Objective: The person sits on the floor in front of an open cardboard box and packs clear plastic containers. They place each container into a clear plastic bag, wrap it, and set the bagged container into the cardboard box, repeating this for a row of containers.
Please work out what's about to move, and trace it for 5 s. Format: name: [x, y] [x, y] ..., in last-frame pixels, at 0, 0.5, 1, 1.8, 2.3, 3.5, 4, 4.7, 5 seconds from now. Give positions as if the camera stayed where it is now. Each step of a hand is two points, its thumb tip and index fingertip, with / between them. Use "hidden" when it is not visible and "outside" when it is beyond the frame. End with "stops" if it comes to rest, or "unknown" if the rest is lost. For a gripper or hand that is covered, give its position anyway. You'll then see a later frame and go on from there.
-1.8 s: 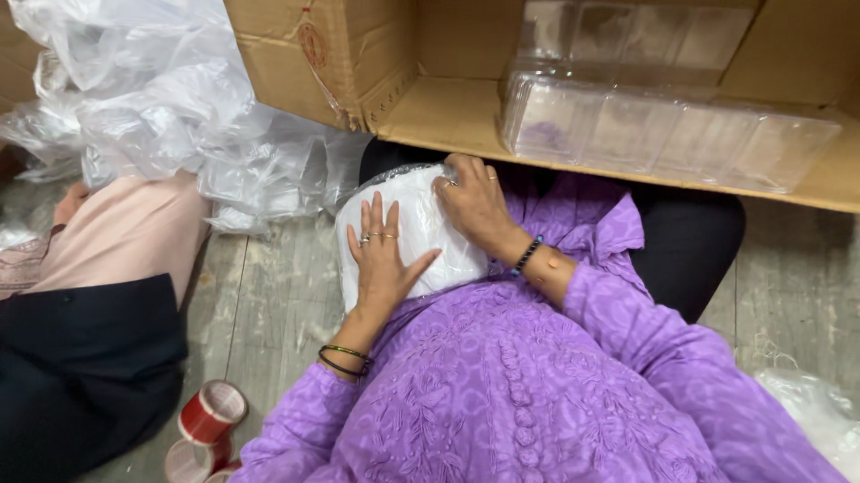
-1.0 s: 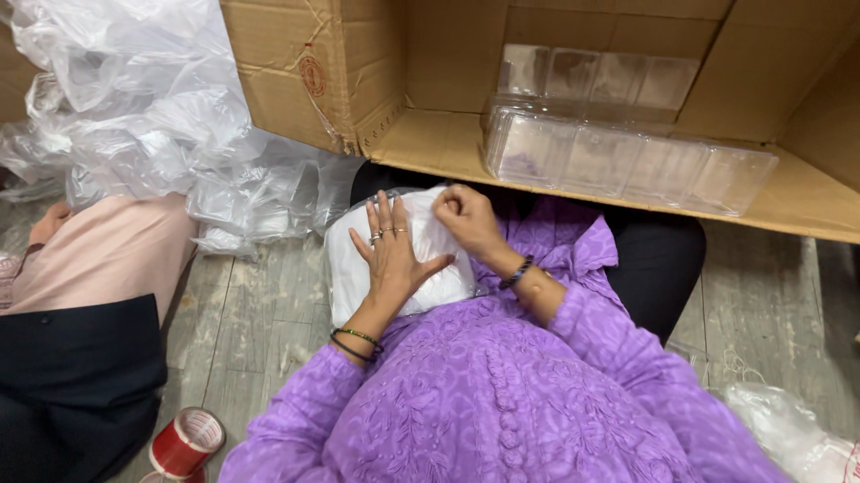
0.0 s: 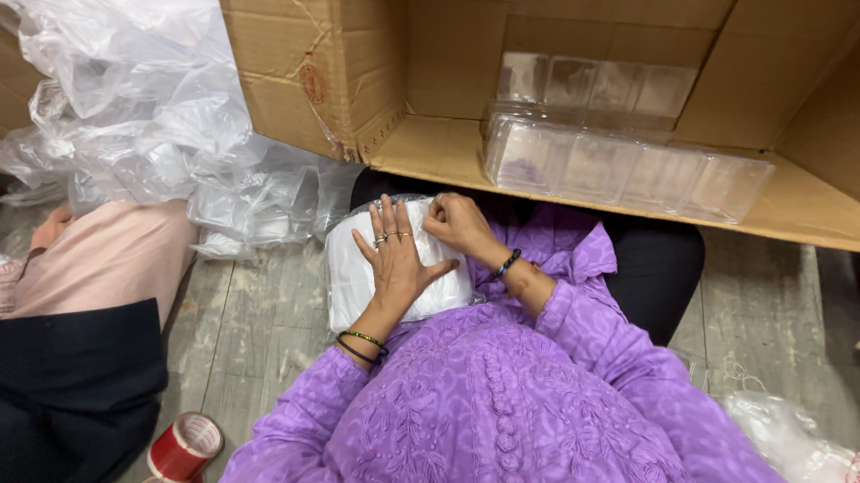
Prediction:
wrapped pack of white plastic bags: [399, 263] [397, 262] [399, 263] [395, 264] [392, 268] [325, 283] stops
folded bunch of thin plastic bags: hidden hidden hidden hidden [426, 238] [458, 198] [437, 245] [439, 270] [433, 274]
right hand: [424, 221]/[432, 215] [425, 225]/[428, 216] [425, 219]/[427, 210] [420, 225]/[427, 226] [439, 219]/[434, 222] [558, 249]/[545, 222] [486, 268]/[479, 260] [493, 266]/[490, 253] [490, 271]/[487, 266]

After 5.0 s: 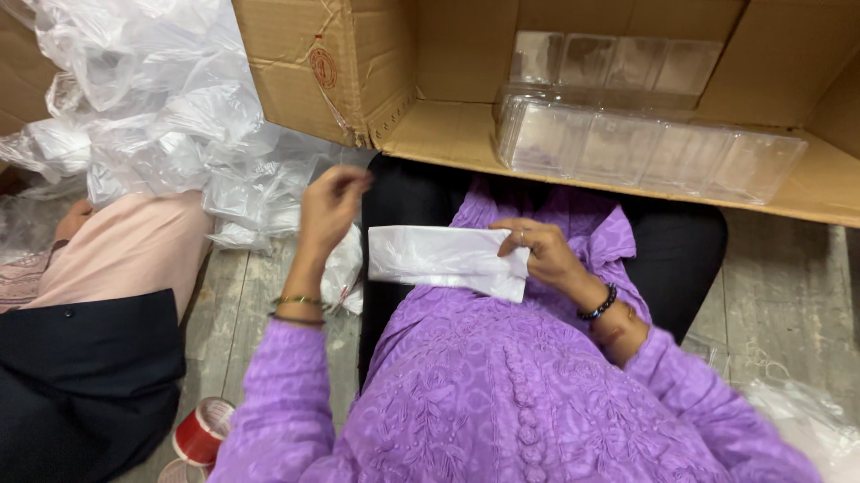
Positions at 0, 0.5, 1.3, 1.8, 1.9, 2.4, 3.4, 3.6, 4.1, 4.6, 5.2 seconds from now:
folded bunch of thin plastic bags: [447, 260] [456, 254] [542, 222] [440, 191] [446, 212] [469, 162] [462, 191] [451, 188] [446, 183] [472, 195] [509, 201]
left hand: [371, 189]/[376, 182] [473, 248]/[471, 245] [408, 224]/[416, 223] [430, 162]/[449, 186] [406, 159]/[426, 180] [479, 204]/[505, 194] [436, 145]/[467, 120] [419, 138]/[447, 119] [406, 134]/[435, 116] [439, 151]/[468, 146] [503, 172]/[509, 155]
right hand: [504, 257]/[501, 252] [547, 246]/[529, 231] [588, 249]/[574, 252] [491, 233]/[495, 247] [492, 247]/[497, 262] [518, 223]/[504, 226] [504, 211]/[485, 219] [530, 231]/[548, 193] [527, 250]/[532, 237] [565, 248]/[539, 244] [534, 176]/[530, 168]

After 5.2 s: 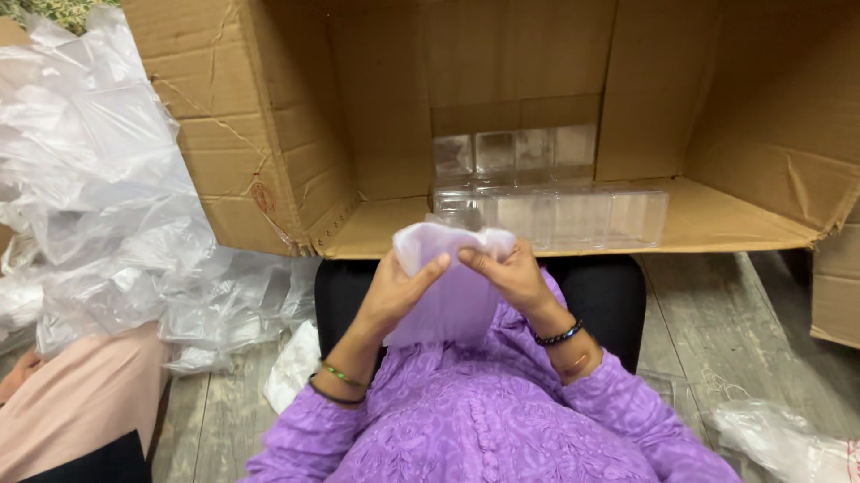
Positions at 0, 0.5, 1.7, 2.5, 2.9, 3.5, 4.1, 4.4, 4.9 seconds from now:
folded bunch of thin plastic bags: [450, 279] [455, 296] [453, 310] [443, 316] [427, 327] [420, 284] [386, 355] [372, 396] [308, 361]
clear plastic container: [464, 212] [464, 212] [464, 212] [464, 212] [464, 212] [461, 222] [381, 314] [406, 349] [281, 298]
clear plastic bag: hidden hidden hidden [460, 300] [464, 323] [451, 241] [372, 321] [416, 356] [283, 301]
left hand: [439, 255]/[443, 240] [447, 269]/[450, 259] [448, 285]/[441, 279] [447, 276]/[445, 284] [428, 292]/[433, 308] [442, 216]/[446, 212] [352, 301]/[358, 306] [382, 351]/[386, 362] [274, 289]/[275, 306]
right hand: [467, 254]/[462, 247] [478, 261]/[469, 267] [478, 276]/[476, 272] [474, 277]/[471, 283] [490, 279]/[494, 295] [495, 210]/[494, 196] [410, 297]/[402, 298] [400, 297]/[396, 306] [401, 307]/[403, 301]

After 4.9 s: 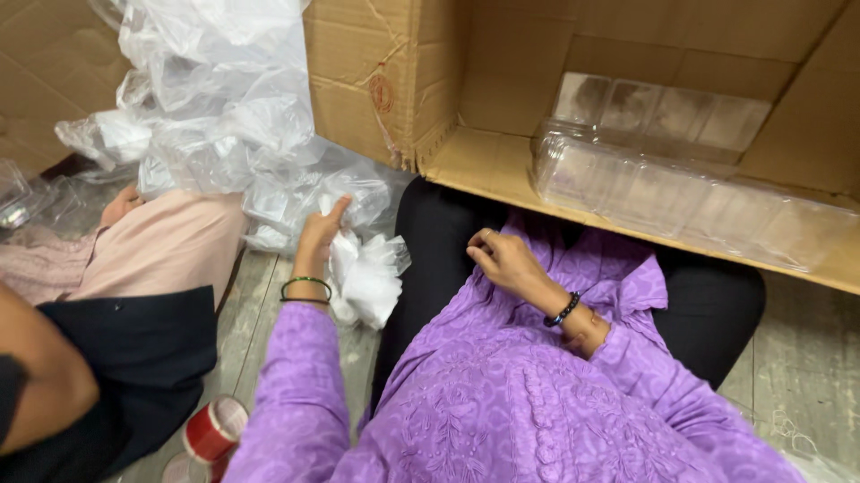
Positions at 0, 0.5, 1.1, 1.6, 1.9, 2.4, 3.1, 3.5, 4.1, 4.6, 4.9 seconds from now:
folded bunch of thin plastic bags: [363, 271] [469, 233] [511, 269] [502, 298] [508, 294] [520, 296] [541, 235] [536, 241] [543, 244] [421, 297] [435, 298]
clear plastic container: [641, 195] [641, 195] [641, 195] [641, 195] [641, 195] [641, 195] [622, 196] [623, 197] [620, 198] [422, 248] [425, 254]
clear plastic bag: hidden hidden [535, 257] [533, 298] [529, 287] [546, 291] [596, 223] [598, 222] [602, 218] [419, 262] [426, 260]
left hand: [348, 194]/[343, 210] [457, 199]/[460, 177] [526, 227]/[527, 217] [520, 246]/[529, 266] [545, 250]/[545, 261] [551, 241]/[560, 253] [589, 162]/[592, 150] [590, 163]/[599, 156] [587, 159]/[586, 178] [388, 224]/[396, 224] [393, 216]/[402, 226]
right hand: [471, 249]/[474, 244] [475, 251]/[471, 231] [559, 231]/[556, 236] [616, 251]/[609, 269] [647, 279]/[599, 249] [598, 253]/[588, 259] [668, 195]/[683, 175] [682, 186]/[690, 169] [676, 177]/[669, 189] [459, 224]/[461, 240] [466, 247]/[469, 232]

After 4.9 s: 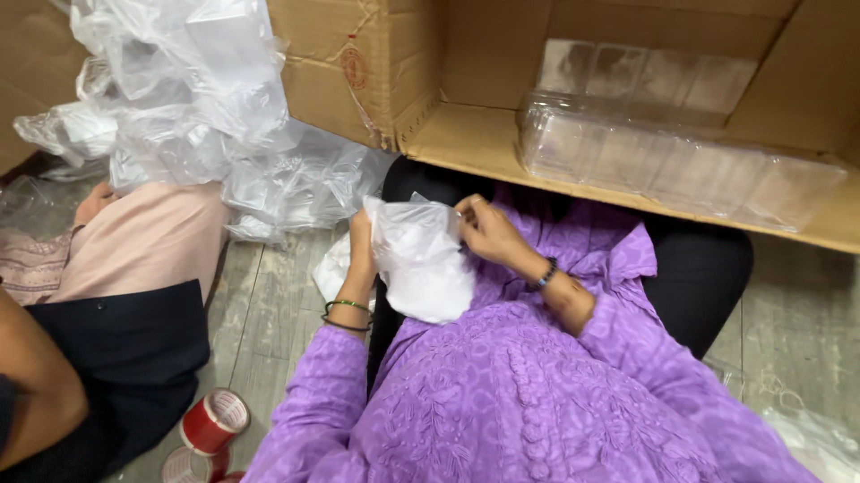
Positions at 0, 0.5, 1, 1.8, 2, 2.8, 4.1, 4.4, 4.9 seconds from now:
folded bunch of thin plastic bags: [427, 279] [456, 275] [470, 281] [452, 284] [456, 284] [459, 282] [347, 273] [285, 237] [450, 200]
clear plastic container: [414, 235] [488, 156] [500, 195] [503, 226] [499, 228] [496, 227] [323, 196] [338, 183] hidden
clear plastic bag: [415, 241] [485, 161] [497, 199] [489, 238] [491, 238] [489, 236] [327, 205] [338, 187] hidden
left hand: [379, 198]/[389, 209] [448, 218]/[450, 211] [498, 246]/[480, 154] [453, 247]/[475, 237] [474, 247]/[499, 221] [484, 252]/[495, 183] [317, 192]/[331, 198] [327, 161]/[308, 175] [435, 158]/[450, 141]
right hand: [455, 226]/[457, 211] [507, 161]/[485, 156] [538, 214]/[516, 206] [544, 193]/[532, 183] [526, 229]/[536, 180] [506, 266]/[519, 191] [473, 254]/[483, 193] [486, 244]/[496, 196] [521, 218]/[526, 203]

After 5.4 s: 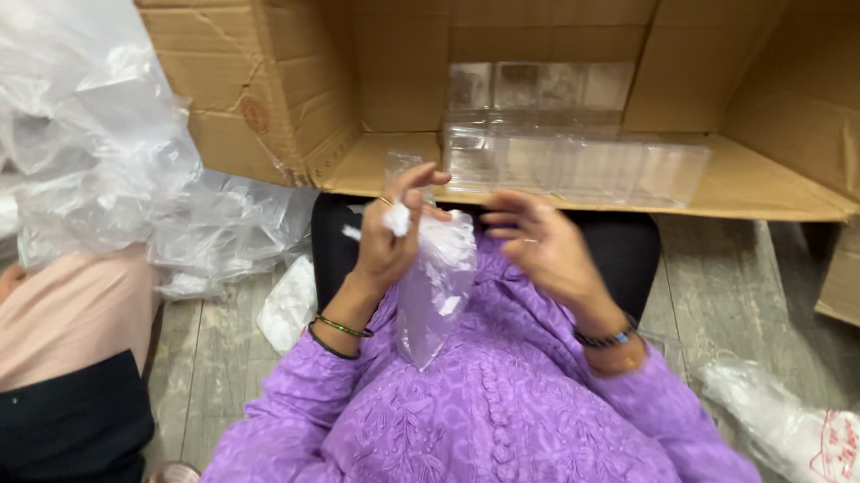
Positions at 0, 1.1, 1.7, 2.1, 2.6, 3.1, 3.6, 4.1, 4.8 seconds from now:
folded bunch of thin plastic bags: [427, 262] [448, 268] [456, 279] [504, 225] [484, 262] [278, 312] [221, 294] [295, 256] [462, 255]
clear plastic container: [607, 170] [607, 170] [607, 170] [572, 173] [529, 212] [233, 211] [249, 218] stops
clear plastic container: [671, 174] [671, 174] [671, 174] [671, 174] [671, 174] [671, 174] [680, 174] [545, 163] [536, 165]
clear plastic bag: [434, 284] [464, 265] [517, 273] [549, 195] [519, 224] [238, 215] [248, 222] stops
left hand: [418, 195]/[427, 167] [452, 222]/[443, 224] [488, 225]/[494, 226] [550, 165]/[549, 164] [498, 198]/[503, 202] [224, 245]/[231, 229] [173, 219]/[186, 231] [256, 206]/[269, 193] [464, 217]/[463, 206]
right hand: [497, 240]/[493, 211] [488, 217]/[481, 222] [578, 241]/[573, 233] [614, 156]/[615, 160] [575, 181]/[562, 180] [481, 208]/[479, 208] [640, 179]/[720, 151] [520, 183]/[581, 131] [494, 225]/[496, 209]

